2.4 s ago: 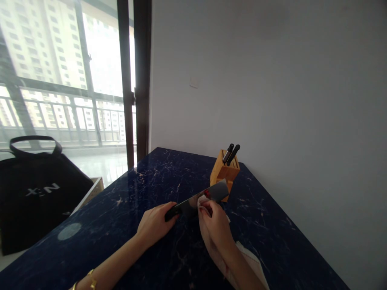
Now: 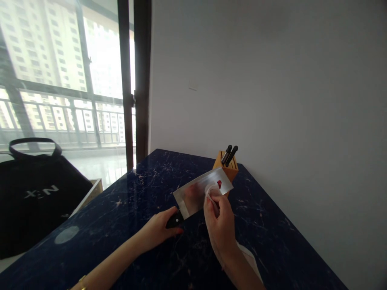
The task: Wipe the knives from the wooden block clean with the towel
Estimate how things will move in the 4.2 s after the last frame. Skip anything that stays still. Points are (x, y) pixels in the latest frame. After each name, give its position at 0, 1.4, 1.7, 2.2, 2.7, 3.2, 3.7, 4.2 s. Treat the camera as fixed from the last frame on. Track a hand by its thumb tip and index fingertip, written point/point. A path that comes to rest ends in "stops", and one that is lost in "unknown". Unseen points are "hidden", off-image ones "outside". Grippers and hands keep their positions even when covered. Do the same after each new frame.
steel cleaver with black handle: (195, 197) (199, 204) (199, 210) (199, 214) stops
left hand: (182, 231)/(180, 221) (184, 237)/(183, 229) (185, 241)/(185, 235) (184, 242)/(186, 235) stops
right hand: (209, 201)/(209, 200) (196, 212)/(191, 203) (207, 205)/(204, 194) (204, 204)/(201, 194) (202, 208)/(196, 204) (201, 208)/(195, 205) (199, 207)/(195, 199) (196, 208)/(192, 198)

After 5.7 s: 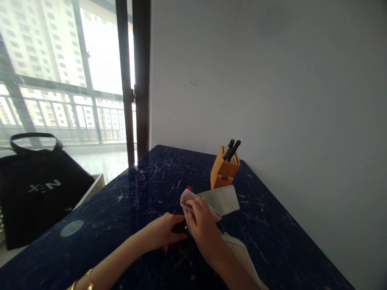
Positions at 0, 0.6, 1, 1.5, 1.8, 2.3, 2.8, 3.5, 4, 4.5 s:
white towel with red hearts: (230, 243) (213, 250) (236, 241) (239, 242) (236, 243) (233, 244) (222, 244) (234, 242) stops
right hand: (191, 209)/(185, 204) (205, 202)/(199, 194) (202, 204)/(197, 197) (209, 199)/(205, 190) (230, 191)/(228, 185) (228, 193)/(226, 186) (212, 198)/(209, 191) (199, 205)/(194, 196) (196, 207)/(190, 200) (199, 204)/(193, 196)

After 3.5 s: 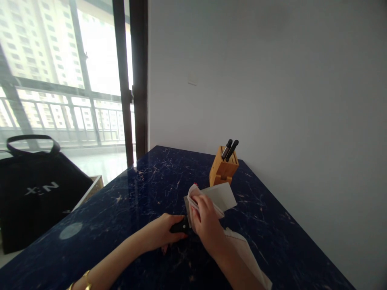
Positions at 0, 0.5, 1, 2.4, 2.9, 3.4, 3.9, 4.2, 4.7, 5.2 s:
white towel with red hearts: (233, 241) (233, 241) (234, 242) (232, 243) (233, 242) (234, 242) (234, 241) (219, 244) (233, 243) (224, 241)
right hand: (198, 205)/(193, 196) (195, 207)/(189, 200) (198, 204)/(192, 196) (193, 214)/(186, 205) (196, 212)/(188, 203) (198, 208)/(192, 199) (204, 203)/(199, 193) (210, 198)/(206, 187) (230, 192)/(226, 184) (218, 198)/(215, 189)

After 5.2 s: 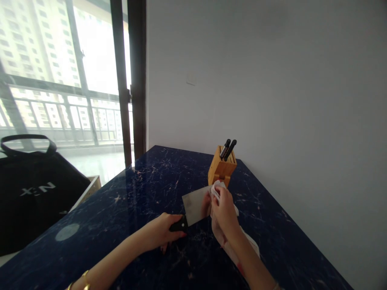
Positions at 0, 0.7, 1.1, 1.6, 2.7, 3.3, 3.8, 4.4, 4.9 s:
steel cleaver with black handle: (197, 206) (199, 206) (197, 205) (196, 205) (197, 206) (198, 206) (199, 203) (196, 198) (195, 199)
white towel with red hearts: (222, 239) (236, 238) (236, 238) (237, 237) (226, 239) (224, 239) (235, 239) stops
right hand: (216, 197)/(214, 189) (199, 207)/(192, 199) (201, 208)/(194, 199) (202, 208)/(196, 199) (223, 195)/(220, 188) (216, 195)/(213, 188) (197, 211)/(189, 204) (196, 213)/(188, 206) (201, 217)/(193, 212)

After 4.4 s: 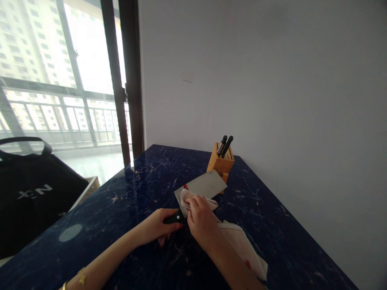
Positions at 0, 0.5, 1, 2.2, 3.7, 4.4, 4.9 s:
steel cleaver with black handle: (193, 196) (192, 196) (191, 197) (196, 204) (196, 202) stops
left hand: (182, 225)/(181, 225) (181, 226)/(179, 223) (182, 226)/(181, 224) (182, 234)/(184, 227) (181, 233)/(183, 229) (182, 233)/(183, 230) (181, 230)/(181, 227)
right hand: (193, 210)/(185, 204) (198, 215)/(190, 210) (206, 206)/(201, 198) (223, 187)/(221, 181) (191, 218)/(188, 221) (191, 220)/(187, 223) (195, 208)/(189, 202)

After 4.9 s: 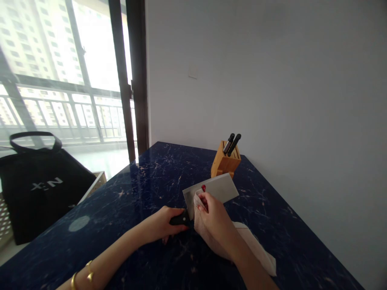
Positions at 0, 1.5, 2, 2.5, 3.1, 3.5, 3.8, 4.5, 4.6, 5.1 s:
steel cleaver with black handle: (201, 198) (184, 171) (179, 172) (179, 172) (182, 172) (184, 171) (186, 174) (196, 178) (195, 176) (200, 179)
white towel with red hearts: (240, 234) (238, 237) (231, 234) (232, 235) (232, 237) (230, 236) stops
left hand: (186, 228)/(186, 224) (187, 209)/(186, 202) (186, 212)/(185, 194) (186, 212)/(186, 195) (187, 212)/(187, 194) (186, 210)/(180, 204) (185, 211)/(180, 208) (188, 209)/(188, 212) (187, 208)/(189, 212) (185, 208)/(185, 215)
right hand: (201, 206)/(194, 200) (197, 204)/(186, 195) (189, 210)/(176, 194) (190, 209)/(178, 195) (193, 207)/(183, 195) (189, 209)/(179, 200) (189, 209)/(180, 200) (192, 206)/(184, 196) (194, 204)/(186, 195) (192, 207)/(184, 197)

